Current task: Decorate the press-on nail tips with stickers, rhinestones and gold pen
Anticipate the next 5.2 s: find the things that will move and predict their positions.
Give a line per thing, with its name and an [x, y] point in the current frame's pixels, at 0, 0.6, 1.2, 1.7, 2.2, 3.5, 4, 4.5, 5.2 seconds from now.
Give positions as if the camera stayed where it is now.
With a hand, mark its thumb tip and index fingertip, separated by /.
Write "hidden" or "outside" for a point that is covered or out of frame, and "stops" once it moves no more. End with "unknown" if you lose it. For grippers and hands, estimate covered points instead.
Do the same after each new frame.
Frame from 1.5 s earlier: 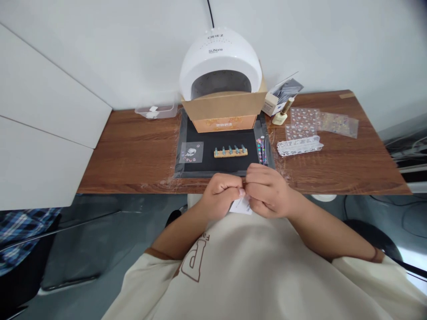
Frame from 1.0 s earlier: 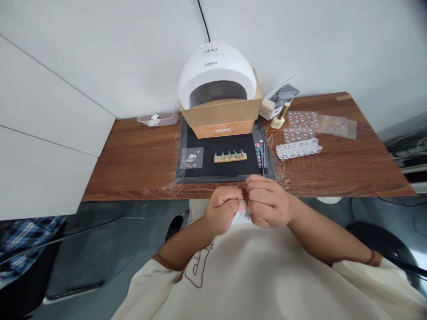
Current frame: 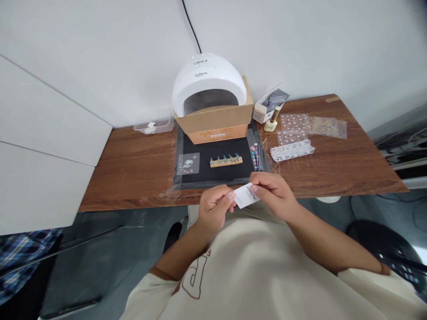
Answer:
white wipe packet: [246, 196] [247, 212] [243, 201] [255, 197] [259, 194] [235, 198] [241, 201] [243, 205] [249, 217]
narrow white packet strip: hidden hidden [225, 191] [162, 171] [148, 123] [162, 123] stops
left hand: [232, 193]/[232, 209] [242, 201]/[230, 210] [225, 189]/[220, 201] [155, 165]/[159, 174] [147, 123]/[147, 127] [232, 198]/[231, 188] [233, 206]/[237, 199] [234, 211]/[239, 207] [242, 229]/[245, 217]
right hand: [249, 185]/[255, 198] [249, 201]/[256, 209] [254, 207]/[257, 220] [271, 196]/[266, 202] [270, 192]/[265, 196] [247, 196]/[239, 197] [250, 200]/[245, 200] [251, 203]/[244, 202] [252, 203]/[247, 208]

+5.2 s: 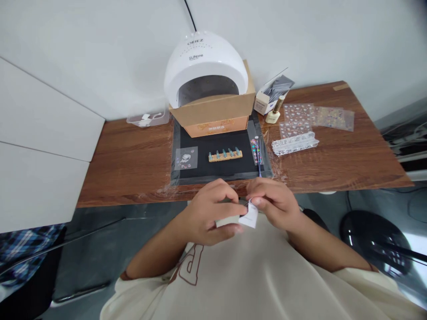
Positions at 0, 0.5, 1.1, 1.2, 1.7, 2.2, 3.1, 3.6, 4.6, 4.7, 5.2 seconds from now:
white wipe packet: [250, 215] [253, 212] [243, 205] [246, 201] [237, 198] [136, 111] [155, 117] stops
small white wipe pad: hidden hidden [230, 211] [226, 210] hidden hidden [199, 164] [210, 169] [230, 147] [235, 147] [234, 146]
orange holder with nail tips: [225, 156] [225, 156] [225, 156] [225, 156] [225, 156] [225, 156] [225, 156] [224, 156] [225, 162] stops
left hand: [242, 229]/[245, 216] [242, 207]/[240, 214] [228, 210]/[229, 210] [223, 214]/[225, 211] [228, 216]/[228, 219] [123, 106]/[122, 106] [198, 168]/[193, 164] [209, 171]/[211, 166] [228, 151]/[230, 144] [234, 148]/[235, 148] [235, 146]/[238, 147]
right hand: [252, 201]/[247, 206] [243, 197]/[243, 205] [243, 200]/[247, 205] [244, 198]/[247, 203] [234, 191]/[241, 202] [257, 189]/[255, 202] [238, 159]/[245, 156] [239, 154]/[242, 154] [237, 152]/[238, 154] stops

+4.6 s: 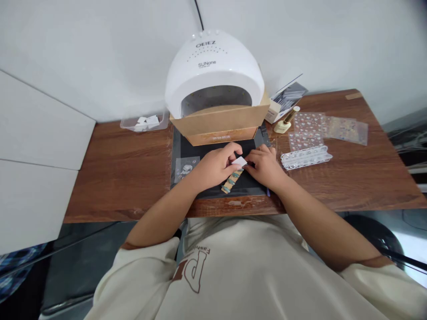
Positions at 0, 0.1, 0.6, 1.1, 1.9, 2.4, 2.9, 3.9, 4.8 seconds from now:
left hand: [237, 167]/[239, 159] [243, 162]/[244, 163] [244, 160]/[246, 161] [245, 161]/[246, 164] [241, 160]/[240, 162] [246, 161]/[246, 164] [240, 160]/[241, 161] [241, 169]/[242, 170] [233, 164]/[233, 166]
right hand: [243, 164]/[244, 166] [243, 164]/[247, 168] [243, 163]/[247, 168] [242, 162]/[245, 166] [243, 163]/[245, 166] [244, 162]/[246, 166] [245, 165]/[246, 163] [242, 189]/[240, 172] [238, 190]/[239, 173]

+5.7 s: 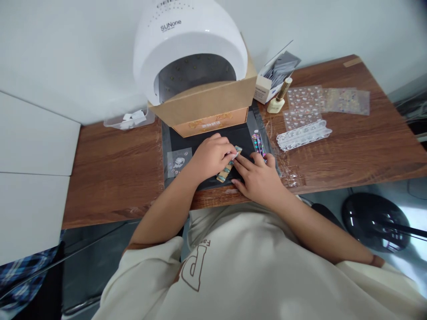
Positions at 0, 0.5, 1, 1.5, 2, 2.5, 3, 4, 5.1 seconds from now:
small white wipe pad: [235, 155] [235, 155] [229, 154] [113, 165] [138, 168] [150, 181] [114, 180] [98, 184] [108, 176]
small clear sticker sheet: [179, 162] [179, 162] [179, 162] [130, 165] [146, 163] [152, 171] [145, 180] [203, 177] [297, 96]
left hand: [235, 154]/[235, 157] [234, 155]/[235, 156] [230, 152]/[231, 155] [117, 165]/[108, 159] [139, 170]/[134, 162] [150, 185]/[146, 174] [112, 181]/[103, 174] [102, 185]/[86, 180] [118, 174]/[89, 171]
right hand: [234, 178]/[233, 160] [234, 178]/[232, 160] [234, 179]/[233, 161] [236, 182]/[235, 164] [259, 178]/[254, 170] [189, 210]/[188, 200] [157, 188]/[144, 173] [198, 186]/[201, 178] [305, 98]/[296, 76]

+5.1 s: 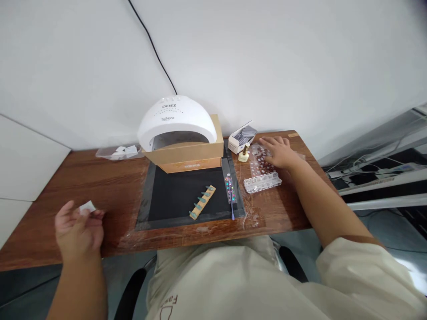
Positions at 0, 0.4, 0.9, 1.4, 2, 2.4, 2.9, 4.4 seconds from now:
small white wipe pad: [87, 208] [144, 213] [197, 210] [200, 211] [198, 208] [200, 210] [191, 208] [192, 213]
small clear sticker sheet: [262, 153] [253, 161] stops
left hand: [98, 207]/[70, 202] [142, 216]/[133, 211] [199, 211]/[200, 209] [202, 210]/[204, 211] [198, 207]/[198, 210] [201, 210]/[202, 211] [191, 206]/[192, 209] [191, 212]/[193, 214]
right hand: [266, 156]/[260, 140] [232, 245]/[221, 234] [204, 238]/[203, 216] [199, 236]/[199, 214] [198, 236]/[199, 211] [198, 236]/[199, 211] [202, 238]/[201, 214] [195, 245]/[194, 220]

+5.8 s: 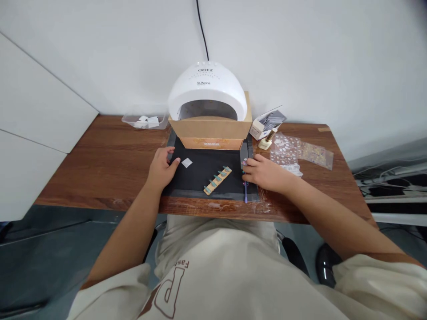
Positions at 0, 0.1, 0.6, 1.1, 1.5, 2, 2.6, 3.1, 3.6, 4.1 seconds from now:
small white wipe pad: [187, 163] [187, 163] [187, 163] [187, 163] [187, 163] [187, 163] [187, 163] [187, 163] [176, 158] hidden
purple tweezers: [246, 184] [245, 183] [304, 161] [261, 153] [229, 163] [192, 162] [195, 162] [203, 168] [216, 167] [223, 164]
pink rhinestone: hidden hidden [243, 163] [234, 159] [217, 172] [197, 178] [202, 177] [203, 172] [205, 172] [206, 169]
left hand: [178, 160]/[174, 149] [177, 160]/[175, 149] [175, 162]/[174, 154] [208, 204]/[202, 189] [208, 194]/[203, 191] [205, 186]/[203, 179] [192, 183]/[177, 197] [186, 170]/[184, 161] [174, 160]/[175, 161] [139, 116]/[137, 114]
right hand: [247, 179]/[248, 180] [248, 179]/[248, 179] [282, 160]/[285, 159] [261, 148]/[265, 152] [243, 158]/[245, 159] [223, 171]/[230, 172] [222, 176]/[226, 175] [228, 177]/[231, 176] stops

